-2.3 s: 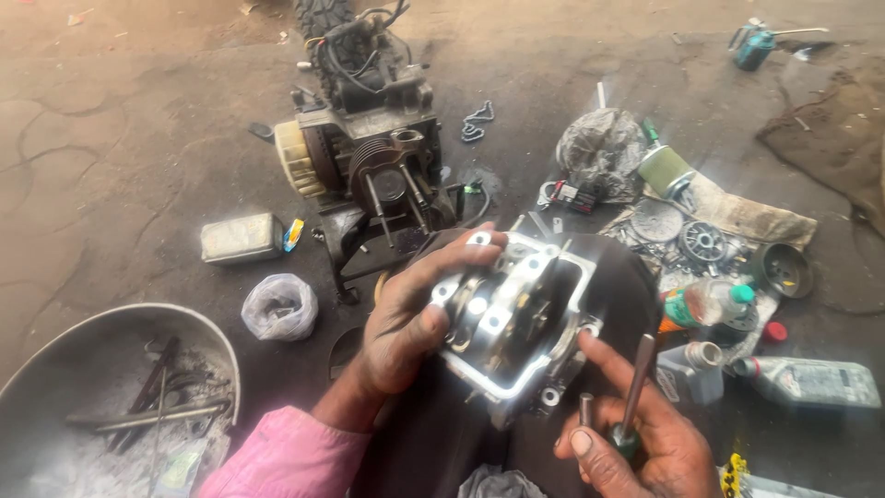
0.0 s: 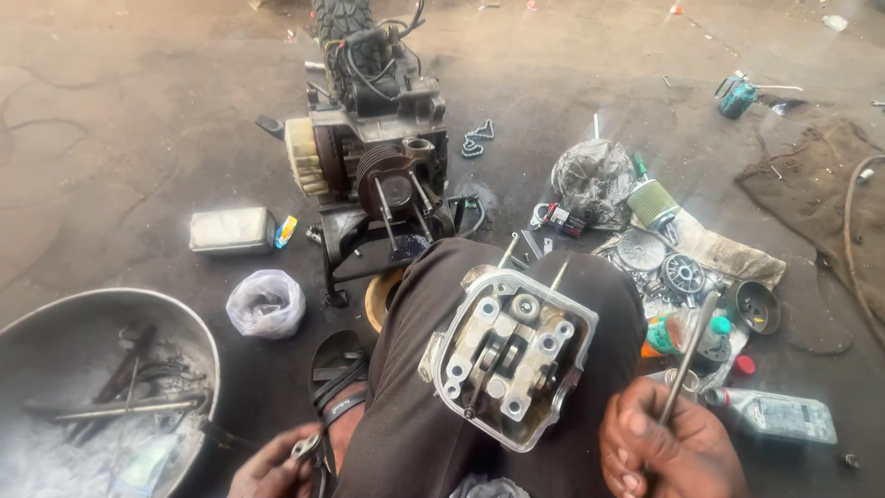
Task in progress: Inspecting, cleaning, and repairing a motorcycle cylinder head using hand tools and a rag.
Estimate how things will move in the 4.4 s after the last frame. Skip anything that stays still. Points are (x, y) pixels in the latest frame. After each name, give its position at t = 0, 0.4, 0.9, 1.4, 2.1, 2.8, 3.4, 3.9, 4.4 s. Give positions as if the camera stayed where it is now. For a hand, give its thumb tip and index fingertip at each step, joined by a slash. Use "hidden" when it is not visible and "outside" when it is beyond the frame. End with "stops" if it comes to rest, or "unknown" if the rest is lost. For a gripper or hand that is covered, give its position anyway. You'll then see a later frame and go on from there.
aluminium cylinder head: (512, 356) (512, 356) (512, 356) (518, 377) (513, 376) (515, 373) (516, 388) (516, 388) (512, 394)
green-handled flat screwdriver: (673, 394) (670, 404) (674, 389) (625, 315) (620, 318) (626, 315) (603, 475) (690, 360) (625, 336)
metal rocker arm: hidden (515, 410) (563, 418) (513, 356) (513, 358) (518, 359) (509, 364) (501, 368) (519, 354)
right hand: (636, 419)/(635, 433) (584, 443)/(579, 384) (595, 419)/(582, 387) (573, 332)/(556, 312) (573, 337)/(556, 328) (579, 338)/(560, 326) (547, 422)/(538, 380) (584, 373)/(585, 332) (562, 352)/(553, 323)

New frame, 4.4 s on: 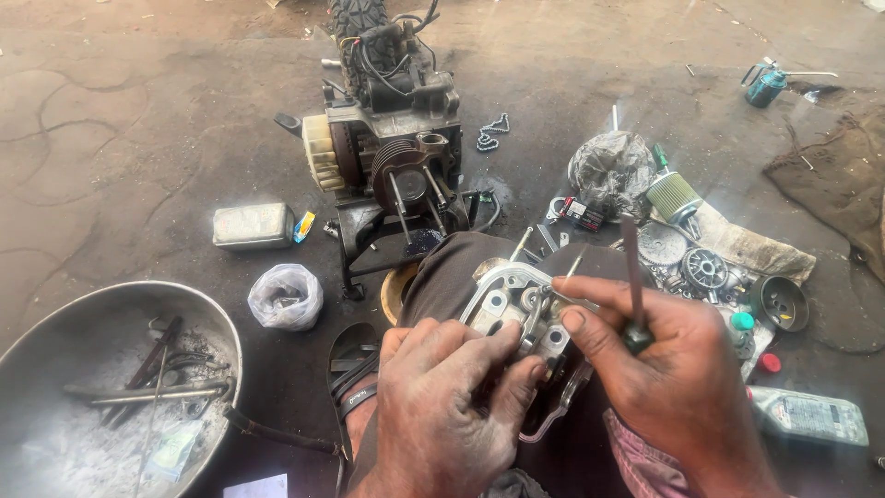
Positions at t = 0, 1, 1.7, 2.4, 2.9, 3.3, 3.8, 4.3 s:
aluminium cylinder head: (528, 343) (505, 330) (515, 321) (566, 324) (561, 324) (560, 322) stops
green-handled flat screwdriver: (636, 304) (594, 259) (703, 314) (705, 339) (687, 346) (668, 343) (645, 341) (654, 362)
metal rocker arm: (532, 321) (518, 312) (521, 304) (527, 305) (526, 304) (531, 304) stops
short steel rocker shaft: hidden hidden (650, 359) (612, 352) (574, 340) (576, 344) (571, 345) hidden
left hand: (541, 368)/(517, 335) (503, 362)/(495, 298) (506, 340)/(509, 270) (519, 345)/(538, 259) (526, 341)/(535, 256) (530, 343)/(537, 259) (529, 353)/(545, 268) (508, 310)/(537, 245)
right hand: (574, 321)/(566, 295) (536, 275)/(542, 270) (672, 366)/(653, 334) (656, 356)/(632, 340) (603, 367)/(593, 340) (585, 366)/(592, 346) (570, 356)/(582, 348) (673, 404)/(651, 357)

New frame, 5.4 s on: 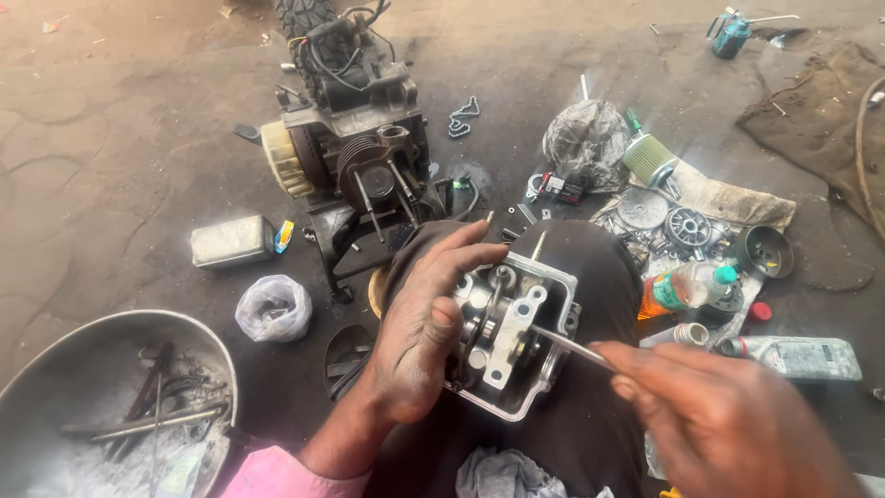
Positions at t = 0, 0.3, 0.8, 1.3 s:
green-handled flat screwdriver: (608, 362) (586, 350) (611, 368) (695, 371)
metal rocker arm: (494, 307) (489, 305) (491, 310) (515, 302)
left hand: (443, 303)/(495, 248) (448, 311)/(492, 246) (457, 336)/(471, 237) (547, 413)/(458, 273)
right hand: (625, 393)/(605, 352) (607, 384)/(587, 340) (624, 391)/(604, 353) (723, 412)/(733, 360)

